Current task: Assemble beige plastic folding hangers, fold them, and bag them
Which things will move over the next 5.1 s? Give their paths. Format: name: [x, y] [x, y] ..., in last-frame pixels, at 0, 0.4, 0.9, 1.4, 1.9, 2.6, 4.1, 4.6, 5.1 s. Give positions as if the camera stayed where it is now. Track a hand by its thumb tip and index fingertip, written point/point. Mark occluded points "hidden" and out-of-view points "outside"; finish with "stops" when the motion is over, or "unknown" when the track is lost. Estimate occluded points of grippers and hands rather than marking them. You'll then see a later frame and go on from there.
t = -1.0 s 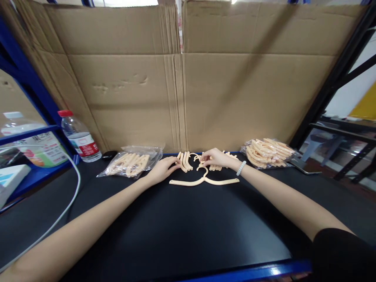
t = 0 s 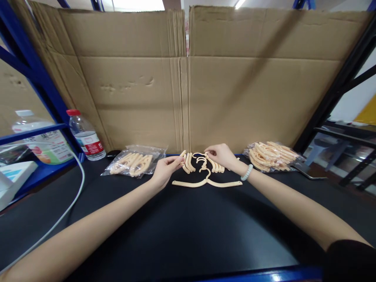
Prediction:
beige plastic hanger arm: [182, 157] [186, 160] [188, 180] [192, 184] [192, 182] [189, 180] [184, 176] stops
beige plastic hanger hook: [203, 155] [212, 163] [221, 176] [215, 178] [216, 178] [217, 178] [205, 168] [201, 170] [200, 172]
beige plastic hanger arm: [220, 162] [220, 162] [220, 162] [220, 162] [220, 162] [220, 162] [219, 158] [210, 158] [220, 167]
left hand: [184, 158]/[185, 160] [196, 172]/[187, 160] [206, 189]/[200, 187] [209, 193]/[204, 192] [210, 195]/[204, 192] [208, 190]/[201, 190] [207, 184]/[204, 182] stops
right hand: [208, 155]/[204, 156] [217, 167]/[216, 167] [212, 187]/[213, 187] [210, 192]/[211, 191] [208, 194]/[212, 193] [210, 190]/[212, 193] [225, 152]/[220, 154] [222, 166]/[220, 164] [213, 183]/[212, 176]

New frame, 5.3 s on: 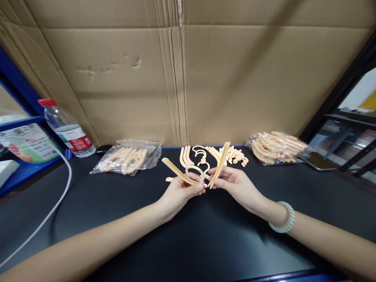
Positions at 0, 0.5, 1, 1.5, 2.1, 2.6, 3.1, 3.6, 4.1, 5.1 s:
beige plastic hanger arm: [180, 173] [182, 176] [182, 177] [182, 177] [174, 159] [184, 182] [185, 183] [187, 184] [190, 187] [189, 187]
beige plastic hanger hook: [198, 170] [198, 175] [198, 178] [199, 173] [195, 149] [206, 166] [206, 168] stops
beige plastic hanger arm: [222, 165] [220, 166] [219, 170] [219, 172] [217, 167] [221, 184] [222, 186] [223, 185] [227, 187] [228, 187]
left hand: [207, 187]/[202, 184] [209, 191]/[204, 189] [209, 195]/[205, 193] [209, 190]/[204, 189] [180, 164]/[178, 159] [178, 183]/[174, 179] [178, 182]/[178, 182] [177, 183]/[182, 179] [187, 188]/[192, 185] [176, 164]/[181, 165]
right hand: [212, 182]/[208, 173] [212, 182]/[209, 171] [211, 187]/[210, 181] [210, 192]/[213, 188] [231, 168]/[233, 163] [235, 180]/[238, 179] [236, 183]/[239, 181] [238, 182]/[236, 178] [236, 186]/[234, 184] [238, 172]/[234, 176]

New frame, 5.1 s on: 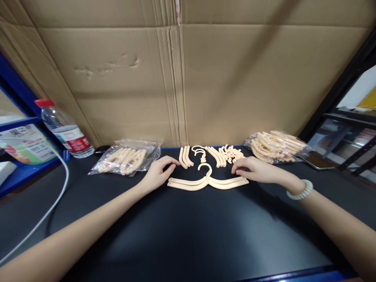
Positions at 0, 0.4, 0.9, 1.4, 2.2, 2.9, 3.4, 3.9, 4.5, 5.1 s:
beige plastic hanger arm: [181, 158] [181, 158] [181, 158] [181, 158] [175, 158] [194, 155] [182, 176] [184, 186] [184, 185] [184, 176]
beige plastic hanger hook: [201, 155] [201, 155] [201, 155] [201, 155] [200, 149] [209, 161] [220, 165] [211, 171] [214, 172] [214, 172]
left hand: [175, 164]/[181, 166] [174, 167]/[184, 164] [176, 168]/[187, 164] [174, 168]/[187, 166] [176, 168]/[180, 173] [192, 170]/[191, 158] [202, 186]/[196, 183] [203, 190]/[198, 190] [206, 193]/[199, 193] [203, 187]/[194, 177]
right hand: [237, 171]/[233, 176] [236, 172]/[233, 176] [233, 168]/[230, 171] [210, 159]/[203, 158] [205, 147]/[202, 145] [219, 165]/[214, 167] [214, 175]/[213, 175] [210, 184]/[210, 186] [208, 187]/[214, 189] [207, 184]/[208, 189]

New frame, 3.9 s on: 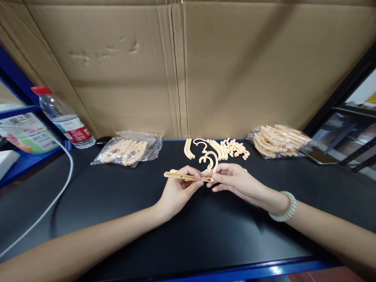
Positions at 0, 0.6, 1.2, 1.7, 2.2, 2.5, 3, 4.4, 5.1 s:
beige plastic hanger arm: [186, 177] [186, 176] [185, 167] [186, 167] [185, 167] [183, 166] [182, 166] [186, 174] [184, 166]
beige plastic hanger hook: [213, 162] [217, 163] [216, 163] [212, 163] [209, 161] [209, 160] [215, 162] [202, 175] [206, 163]
beige plastic hanger arm: [222, 149] [222, 149] [222, 149] [222, 149] [219, 146] [226, 143] [221, 142] [215, 164] [225, 160]
left hand: [204, 181]/[200, 181] [207, 184]/[201, 184] [204, 179]/[195, 168] [207, 180]/[197, 171] [206, 179]/[196, 171] [206, 179]/[194, 171] [206, 177]/[193, 170] [210, 186]/[208, 184] [207, 181]/[202, 174]
right hand: [212, 175]/[211, 178] [209, 179]/[215, 180] [209, 176]/[210, 180] [221, 154]/[218, 158] [219, 156]/[215, 159] [230, 141]/[225, 141] [222, 163]/[222, 145] [210, 180]/[204, 173] [209, 182]/[212, 175]

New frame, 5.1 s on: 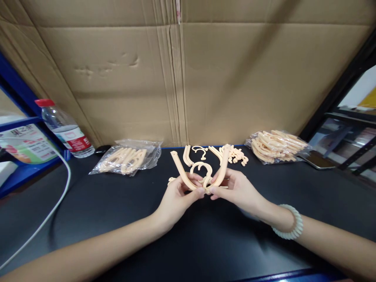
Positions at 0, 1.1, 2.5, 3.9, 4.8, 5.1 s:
beige plastic hanger arm: [183, 175] [192, 196] [190, 187] stops
beige plastic hanger arm: [223, 168] [228, 191] [228, 185] stops
left hand: [207, 189]/[202, 182] [179, 197]/[177, 193] [181, 187]/[188, 178] [180, 167]/[183, 163] [187, 169]/[190, 161] [188, 167]/[187, 162]
right hand: [208, 190]/[211, 184] [237, 188]/[239, 186] [241, 182]/[237, 175] [235, 164]/[237, 168] [210, 158]/[204, 156] [204, 160]/[199, 159]

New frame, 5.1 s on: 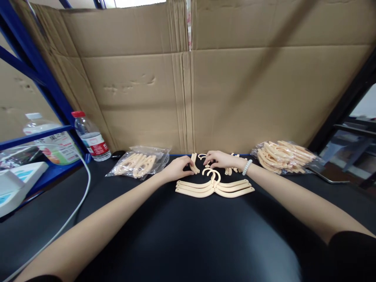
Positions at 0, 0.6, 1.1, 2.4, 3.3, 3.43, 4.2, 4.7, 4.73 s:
beige plastic hanger arm: [192, 162] [193, 163] [197, 164] [195, 189] [199, 190] [200, 192] [198, 186] [189, 192] [188, 191]
beige plastic hanger hook: [206, 158] [210, 153] [221, 161] [221, 177] [231, 177] [232, 182] [229, 182] [211, 182] [208, 181]
left hand: [194, 173]/[193, 169] [196, 173]/[197, 174] [198, 176]/[202, 175] [208, 195]/[207, 194] [213, 199]/[211, 200] [213, 198]/[210, 198] [210, 192]/[202, 188] [214, 197]/[213, 193] [214, 197]/[212, 194]
right hand: [209, 168]/[204, 167] [213, 145]/[213, 148] [230, 155]/[227, 157] [217, 190]/[217, 192] [217, 192]/[223, 193] [217, 191]/[223, 192] [217, 191]/[220, 193] [214, 194]/[214, 194] [217, 188]/[215, 190]

